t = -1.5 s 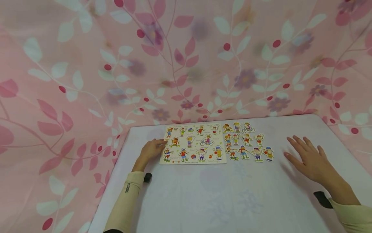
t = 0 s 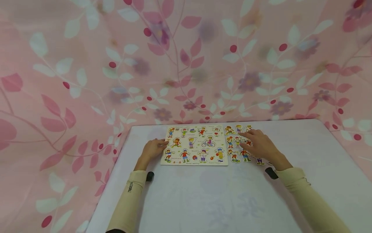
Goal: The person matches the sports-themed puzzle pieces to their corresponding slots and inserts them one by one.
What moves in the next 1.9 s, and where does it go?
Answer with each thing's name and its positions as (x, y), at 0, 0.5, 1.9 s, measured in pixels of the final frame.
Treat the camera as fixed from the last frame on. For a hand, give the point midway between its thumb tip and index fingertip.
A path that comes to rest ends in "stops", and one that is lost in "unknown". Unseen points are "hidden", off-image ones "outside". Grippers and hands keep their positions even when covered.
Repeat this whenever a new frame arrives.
orange-haired child puzzle piece: (230, 142) (230, 142) (223, 138)
right hand: (240, 141) (230, 143) (222, 138)

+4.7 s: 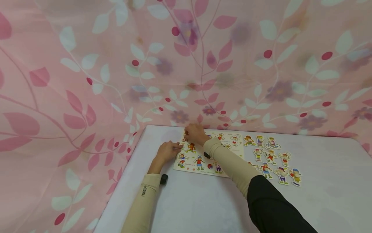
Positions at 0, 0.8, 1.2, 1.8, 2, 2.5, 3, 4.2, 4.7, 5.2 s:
child in yellow and green puzzle piece: (258, 155) (258, 155) (258, 155) (258, 155) (258, 155) hidden hidden (259, 154) (258, 153) (247, 145)
right hand: (184, 136) (186, 135) (191, 135) (198, 146) (206, 146) (226, 148) (244, 150) (258, 156) (257, 154) (247, 146)

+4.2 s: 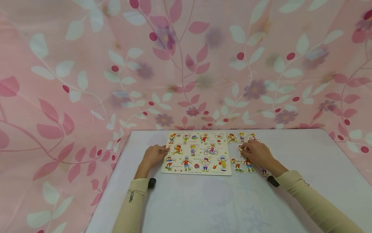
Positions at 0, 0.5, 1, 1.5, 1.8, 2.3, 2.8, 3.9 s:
child in yellow and green puzzle piece: (241, 150) (240, 149) (230, 142) (213, 138) (204, 136) (194, 136) (190, 136) (186, 138)
right hand: (241, 151) (240, 150) (229, 143) (212, 138) (203, 137) (193, 136) (189, 137) (185, 138)

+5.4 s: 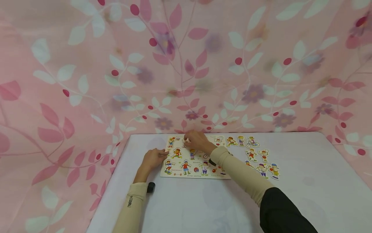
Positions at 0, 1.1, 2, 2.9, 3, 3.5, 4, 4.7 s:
right hand: (184, 143) (200, 149) (221, 152) (247, 151) (249, 152) stops

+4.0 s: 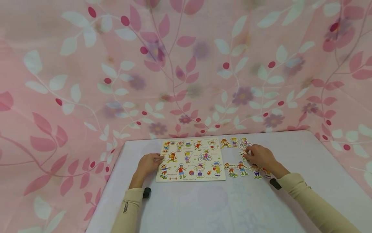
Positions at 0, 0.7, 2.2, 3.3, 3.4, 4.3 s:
red-shirted soccer player puzzle piece: (245, 155) (243, 154) (211, 144) (198, 144) stops
right hand: (244, 156) (244, 154) (210, 143) (198, 144) stops

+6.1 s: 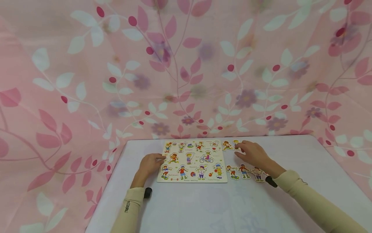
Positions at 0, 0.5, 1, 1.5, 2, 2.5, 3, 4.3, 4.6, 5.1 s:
child in white top and red shorts puzzle piece: (259, 158) (259, 158) (259, 158) (260, 158) (259, 158) (256, 156) (245, 152) (218, 147) (215, 146) (215, 146)
right hand: (235, 153) (247, 156) (255, 158) (258, 160) (259, 160) (255, 157) (245, 153) (218, 147) (214, 147) (214, 148)

